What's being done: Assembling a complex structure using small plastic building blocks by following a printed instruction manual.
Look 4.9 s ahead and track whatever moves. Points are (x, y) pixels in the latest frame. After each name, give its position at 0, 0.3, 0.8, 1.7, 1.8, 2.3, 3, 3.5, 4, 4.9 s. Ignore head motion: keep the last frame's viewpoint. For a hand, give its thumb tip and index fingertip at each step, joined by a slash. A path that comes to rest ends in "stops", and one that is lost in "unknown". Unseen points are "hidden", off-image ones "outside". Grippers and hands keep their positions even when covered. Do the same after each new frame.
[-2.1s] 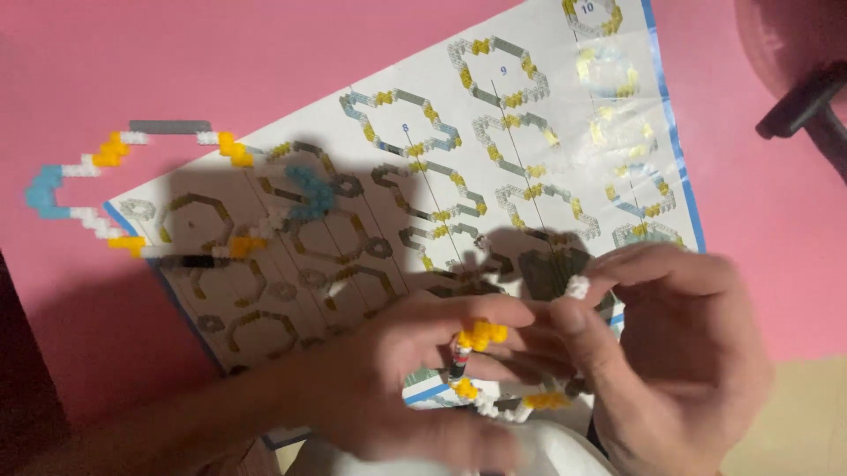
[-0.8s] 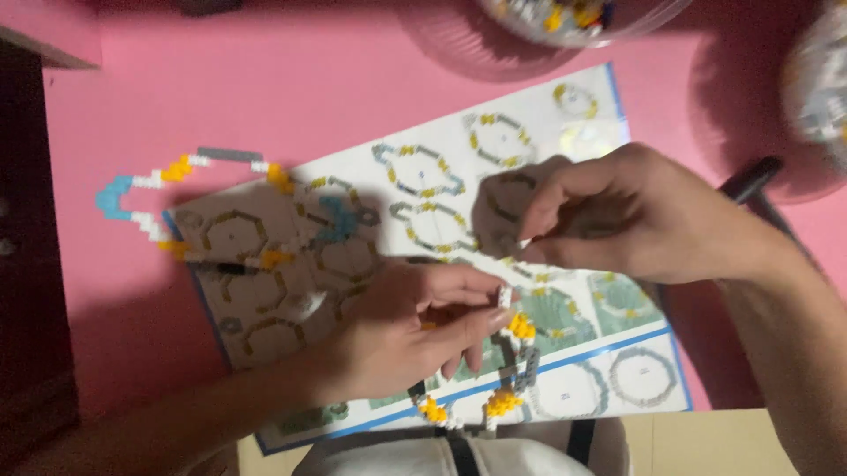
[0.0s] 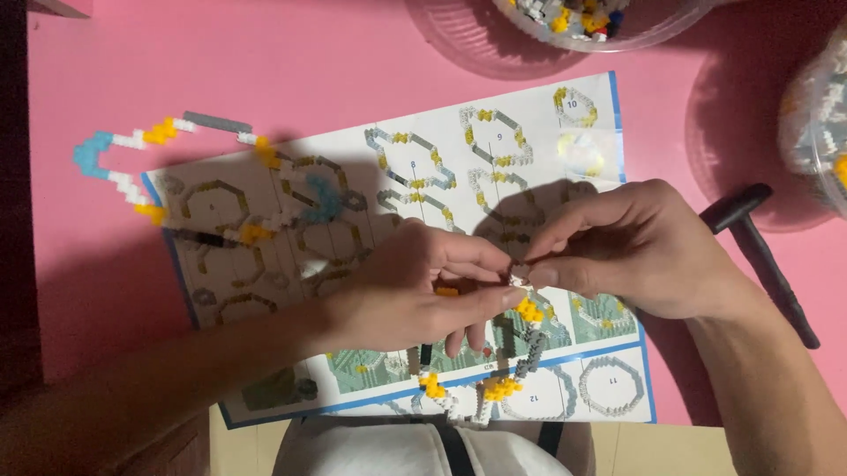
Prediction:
open block ring in white, yellow, gray, black and red: (482, 350) (481, 347) (483, 351) (494, 352) (496, 354) (504, 355) (501, 358) (499, 359) (498, 357) (492, 352)
small white brick: (520, 274) (519, 272) (522, 279) (537, 274) (537, 277) (539, 290) (538, 292) (536, 295) (535, 293) (530, 281)
left hand: (518, 306)/(520, 288) (516, 300)/(524, 292) (523, 305)/(519, 306) (529, 307)/(543, 298) (531, 312)/(540, 304) (537, 317)/(538, 309) (537, 318)/(539, 326) (537, 319)/(536, 330) (537, 313)/(518, 341) (528, 308)/(503, 333)
right hand: (540, 283)/(527, 258) (539, 278)/(522, 257) (541, 285)/(517, 262) (553, 270)/(530, 266) (554, 280)/(528, 267) (547, 286)/(537, 288) (553, 292)/(538, 292) (552, 296)/(535, 288) (551, 293)/(533, 281) (548, 296)/(524, 273)

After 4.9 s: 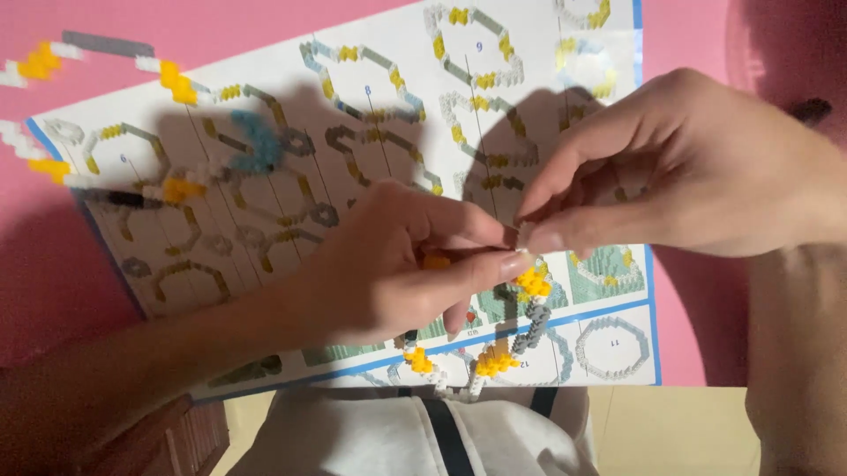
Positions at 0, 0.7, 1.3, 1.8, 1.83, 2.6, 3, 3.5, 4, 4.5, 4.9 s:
open block ring in white, yellow, gray, black and red: (474, 324) (468, 291) (553, 314) (557, 292) (559, 291) (555, 280) (548, 277) (549, 292) (536, 296) stops
small white brick: (524, 235) (490, 182) hidden hidden hidden hidden hidden hidden hidden hidden hidden
left hand: (519, 270)/(488, 301) (481, 220)/(479, 258) (448, 290)/(441, 292) (447, 275)/(477, 234) (451, 279)/(484, 233) (471, 271)/(480, 207) (460, 260)/(466, 198) (428, 223)/(464, 207) (433, 251)/(446, 206) (443, 262)/(440, 215) (433, 267)/(436, 214)
right hand: (545, 253)/(517, 225) (564, 264)/(520, 144) (621, 315)/(650, 290) (674, 313)/(692, 288) (679, 325)/(690, 289) (687, 307)/(681, 292) (696, 315)/(684, 300) (745, 319)/(675, 305) (806, 440)/(846, 450) (703, 346)/(664, 387) (707, 403)/(654, 357)

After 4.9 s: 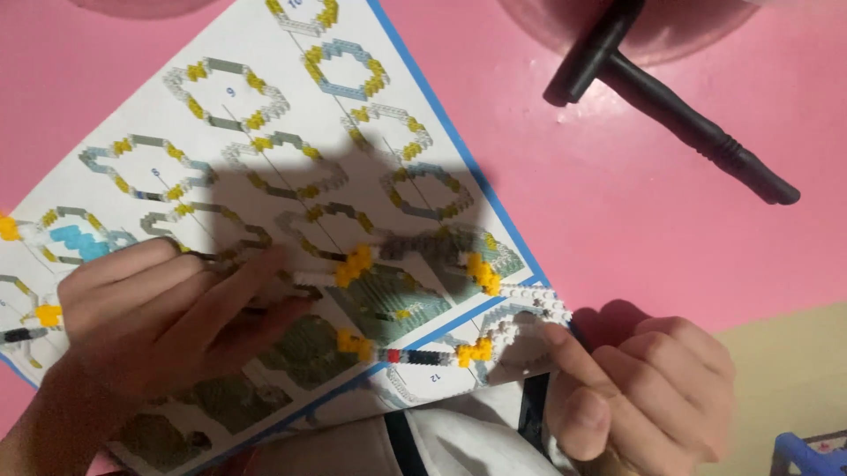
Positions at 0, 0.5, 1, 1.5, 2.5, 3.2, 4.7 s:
open block ring in white, yellow, gray, black and red: (423, 303) (423, 303) (423, 303) (423, 303) (423, 303) (399, 314) (374, 394)
left hand: (306, 307)/(283, 255) (291, 291)/(273, 262) (293, 298)/(277, 266) (298, 314)/(257, 282) (263, 308)/(277, 298) (252, 312)/(270, 275) outside/(137, 406)
right hand: (599, 386)/(560, 337) (595, 369)/(552, 323) (588, 353)/(538, 327) (581, 331)/(552, 306) (610, 284)/(567, 316) (671, 379)/(588, 324) outside

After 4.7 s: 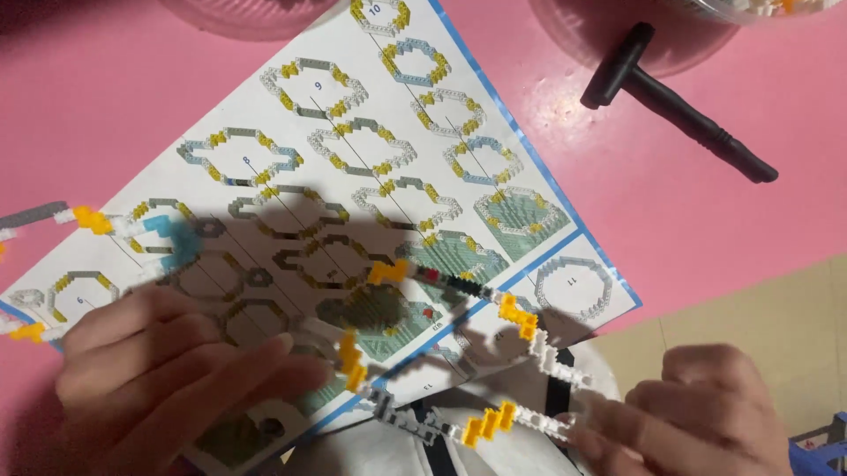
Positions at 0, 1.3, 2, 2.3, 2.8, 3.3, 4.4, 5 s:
open block ring in white, yellow, gray, black and red: (443, 354) (418, 353) (385, 345) (403, 335) (463, 264) (451, 259) (460, 257) (476, 274)
left hand: (252, 454)/(284, 335) (372, 327)/(364, 247) (335, 281)/(326, 247) (351, 346)/(330, 293) (363, 325)/(318, 299) (370, 280)/(337, 219) (316, 262)/(382, 234) (323, 266)/(380, 234)
right hand: (570, 430)/(581, 418) (577, 400)/(579, 381) (557, 368)/(548, 354) (561, 375)/(592, 352) (587, 306)/(612, 269) (604, 278)/(623, 242) (595, 275)/(594, 256) (646, 284)/(634, 281)

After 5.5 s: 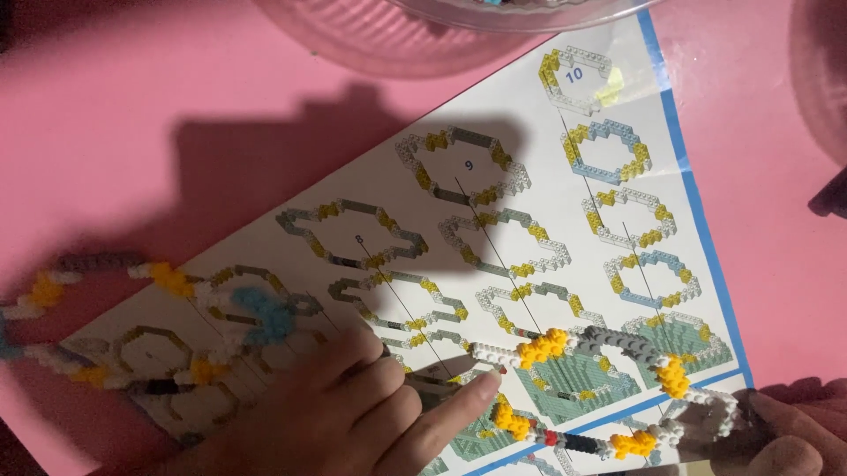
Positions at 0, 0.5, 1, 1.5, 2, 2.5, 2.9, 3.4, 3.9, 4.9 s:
left hand: (437, 419)/(493, 378) (440, 367)/(482, 353) (470, 418)/(470, 394) (461, 461)/(456, 417) (446, 464)/(456, 420) (450, 452)/(467, 402) (447, 446)/(465, 400) outside/(448, 433) outside/(417, 439) (437, 469)/(428, 434)

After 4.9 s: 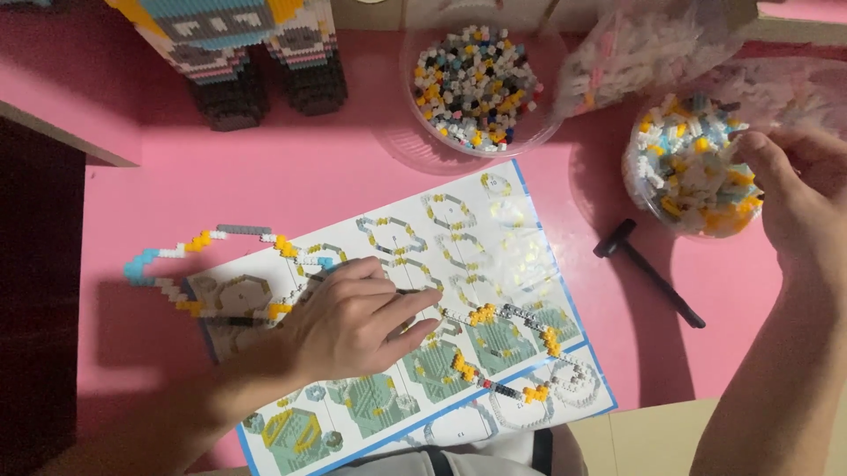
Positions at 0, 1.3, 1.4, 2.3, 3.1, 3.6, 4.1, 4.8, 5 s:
open block ring in white, yellow, gray, black and red: (511, 353) (511, 353) (511, 353) (493, 347) (488, 375) (481, 377) stops
small white brick: hidden hidden hidden (425, 308) (437, 344) stops
left hand: (436, 322)/(434, 298) (433, 308)/(439, 282) (437, 312)/(446, 305) (425, 304)/(437, 321) (437, 332)/(453, 361) (436, 336)/(452, 369) (437, 334)/(452, 367) (438, 331)/(448, 364) (441, 338)/(450, 363)
right hand: (747, 133)/(739, 148) (713, 168)/(718, 157) (744, 186)/(670, 168) (461, 315)/(468, 295) (457, 345)/(455, 329) (445, 351)/(446, 331) (437, 346)/(448, 331) (449, 344)/(465, 318) (448, 343)/(461, 327)

